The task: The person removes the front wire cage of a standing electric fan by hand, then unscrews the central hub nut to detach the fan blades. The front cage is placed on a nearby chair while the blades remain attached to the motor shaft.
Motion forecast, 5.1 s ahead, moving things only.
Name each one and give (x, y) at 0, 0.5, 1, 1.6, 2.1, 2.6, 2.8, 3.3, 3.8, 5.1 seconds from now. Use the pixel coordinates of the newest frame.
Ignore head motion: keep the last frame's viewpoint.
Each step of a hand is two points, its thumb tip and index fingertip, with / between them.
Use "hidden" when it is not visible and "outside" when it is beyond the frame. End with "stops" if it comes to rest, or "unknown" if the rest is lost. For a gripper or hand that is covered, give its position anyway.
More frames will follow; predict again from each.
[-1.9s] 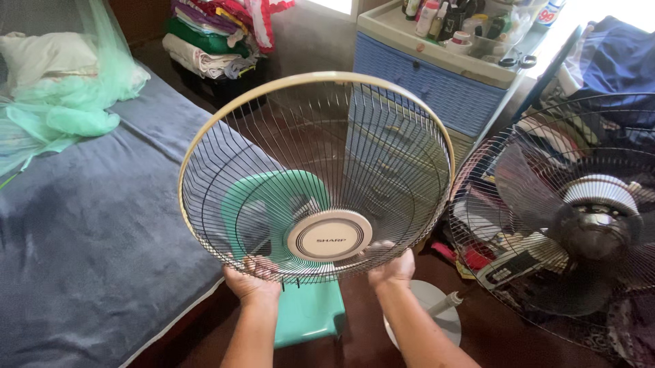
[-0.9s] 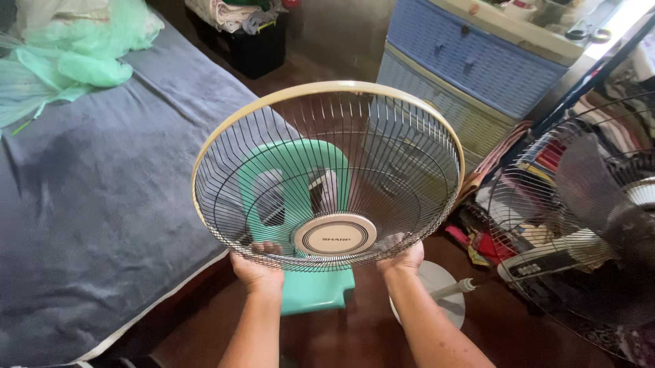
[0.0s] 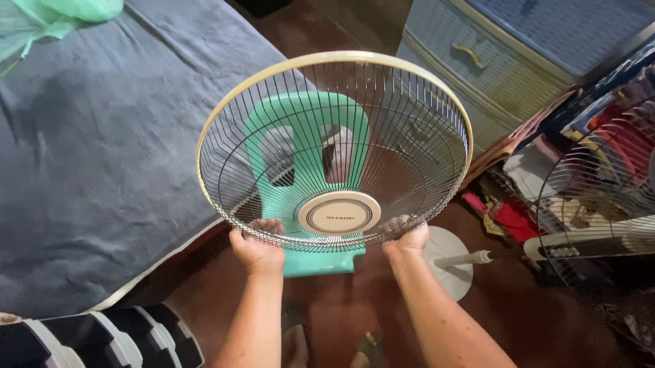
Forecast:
front wire fan cage with cream rim: (335, 156) (332, 158) (328, 161) (324, 160) (306, 168) (312, 144) (314, 145) (311, 153) (312, 159) (315, 173)
left hand: (236, 226)/(258, 223) (239, 228)/(259, 226) (237, 221)/(254, 215) (222, 206)/(238, 199) (251, 232)/(264, 223) (266, 229)/(279, 239) (266, 229)/(281, 240) (265, 232)/(279, 243) (266, 229)/(279, 239) (264, 237)/(278, 238)
right hand: (419, 208)/(410, 222) (411, 211)/(407, 222) (404, 209)/(397, 217) (397, 212)/(392, 224) (392, 214)/(383, 219) (364, 229)/(356, 233) (362, 228)/(355, 233) (358, 231)/(351, 236) stops

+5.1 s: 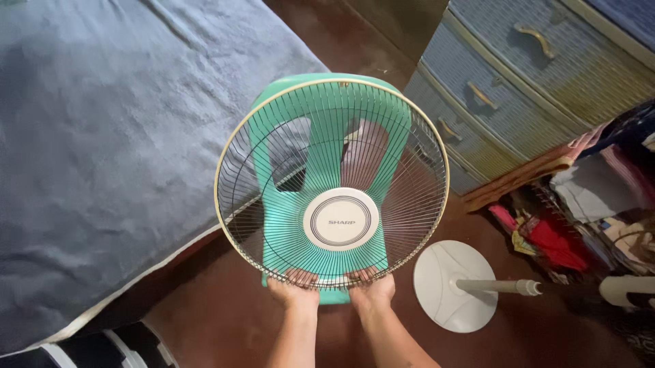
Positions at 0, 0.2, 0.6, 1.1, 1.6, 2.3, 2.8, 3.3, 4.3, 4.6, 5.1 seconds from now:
front wire fan cage with cream rim: (333, 186) (332, 188) (335, 182) (336, 171) (336, 171) (338, 173) (334, 178) (327, 187) (331, 180) (325, 186) (321, 207)
left hand: (266, 266)/(284, 269) (268, 268)/(285, 266) (269, 261)/(286, 265) (269, 264)/(284, 277) (270, 268)/(289, 270) (275, 264)/(293, 270) (273, 262)/(287, 271) (268, 274)/(287, 266) (269, 270)/(286, 274) (265, 273)/(281, 273) (263, 287)/(281, 287)
right hand: (379, 264)/(372, 268) (379, 267)/(370, 266) (381, 265)/(374, 268) (381, 261)/(377, 266) (383, 262)/(377, 268) (387, 265)/(374, 264) (388, 266)/(374, 261) (383, 269)/(374, 267) (389, 266)/(370, 260) (391, 268)/(371, 259) (384, 279)/(375, 273)

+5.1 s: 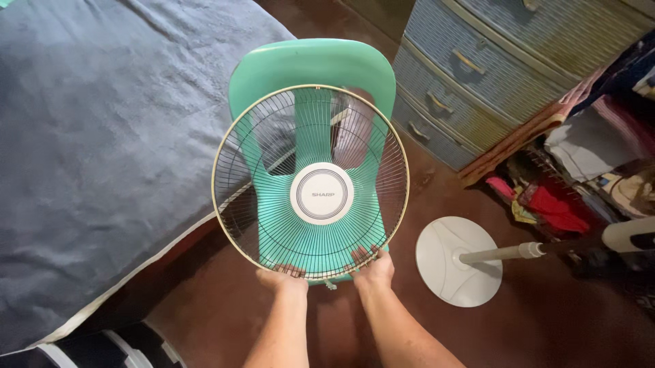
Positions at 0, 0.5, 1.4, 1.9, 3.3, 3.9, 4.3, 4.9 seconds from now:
front wire fan cage with cream rim: (312, 183) (312, 198) (319, 229) (318, 237) (324, 227) (326, 232) (324, 236) (323, 225)
left hand: (259, 266)/(278, 265) (264, 276)/(283, 269) (261, 291)/(282, 288) (253, 287)/(269, 290) (256, 254)/(272, 255) (274, 254)/(253, 269) (307, 258)/(287, 250) (303, 256)/(291, 238)
right hand: (380, 250)/(372, 246) (381, 258)/(374, 252) (375, 273)/(366, 269) (377, 259)/(364, 272) (366, 257)/(369, 270) (352, 259)/(387, 261) (350, 260)/(383, 255) (396, 249)/(388, 254)

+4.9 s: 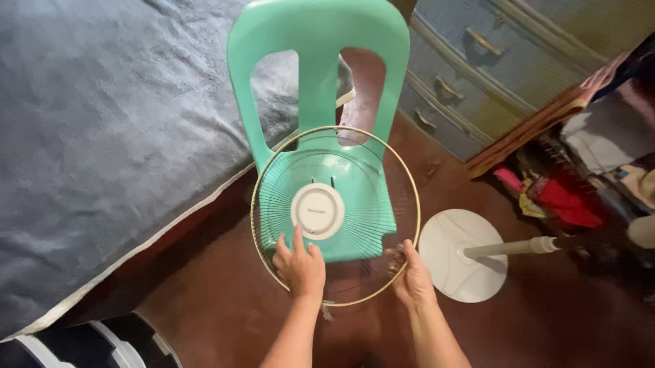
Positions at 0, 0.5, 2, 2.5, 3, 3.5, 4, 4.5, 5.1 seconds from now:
front wire fan cage with cream rim: (333, 215) (344, 199) (343, 210) stops
left hand: (311, 246)/(298, 227) (336, 220)/(315, 199) (313, 194)/(305, 185) (324, 162)/(324, 153) (344, 143)/(346, 136) (393, 124)/(393, 118) (418, 101)/(419, 96) (462, 51)/(465, 47) outside
right hand: (409, 243)/(400, 248) (390, 222)/(384, 225) (381, 203)/(367, 200) (397, 174)/(385, 170) (429, 157)/(414, 146) (469, 145)/(451, 133) (490, 125)/(469, 109) (531, 84)/(512, 73) outside

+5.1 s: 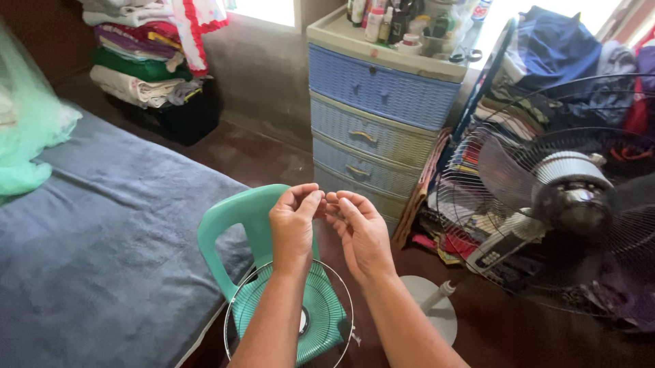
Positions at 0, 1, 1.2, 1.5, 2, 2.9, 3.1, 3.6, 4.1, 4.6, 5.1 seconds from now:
dark translucent fan blades: (573, 206) (573, 206) (573, 206) (573, 206) (573, 206) (573, 206) (573, 206) (573, 206) (573, 206) (592, 203) (583, 201)
left hand: (316, 193)/(316, 187) (422, 165)/(423, 159) (459, 165)/(460, 159) (515, 164)/(515, 160) (594, 168)/(592, 164) (594, 150)/(599, 147) (600, 150)/(602, 147) (606, 159)/(609, 154) (591, 164)/(593, 160) (579, 200)/(587, 192) (547, 204)/(564, 187)
right hand: (347, 202)/(341, 195) (451, 178)/(446, 171) (490, 179)/(484, 171) (545, 183)/(539, 175) (606, 182)/(601, 176) (605, 157)/(607, 150) (606, 160)/(609, 153) (614, 165)/(616, 160) (629, 184)/(638, 178) (582, 218)/(597, 202) (561, 224)/(590, 201)

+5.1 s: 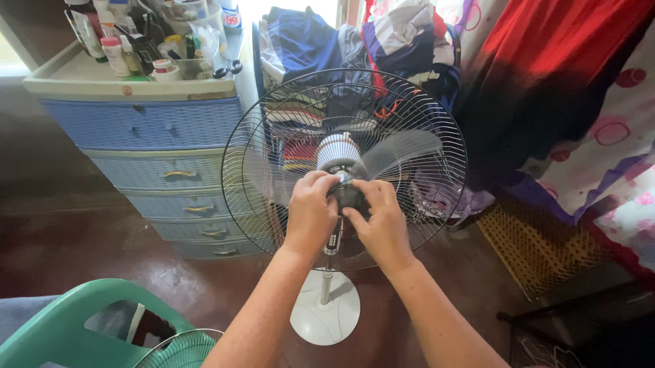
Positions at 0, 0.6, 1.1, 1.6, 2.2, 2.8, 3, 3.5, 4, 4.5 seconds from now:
left hand: (331, 198)/(336, 179) (333, 200)/(334, 180) (343, 205)/(340, 176) (335, 195)/(332, 175) (347, 203)/(344, 177) (342, 207)/(343, 182) (330, 203)/(332, 183) (336, 209)/(327, 192) (339, 214)/(333, 195) (336, 216)/(337, 192)
right hand: (346, 212)/(355, 183) (345, 214)/(358, 183) (349, 212)/(353, 179) (345, 211)/(356, 181) (352, 214)/(357, 184) (350, 213)/(357, 185) (352, 217)/(359, 184) (348, 216)/(348, 195) (353, 213)/(349, 199) (360, 208)/(364, 199)

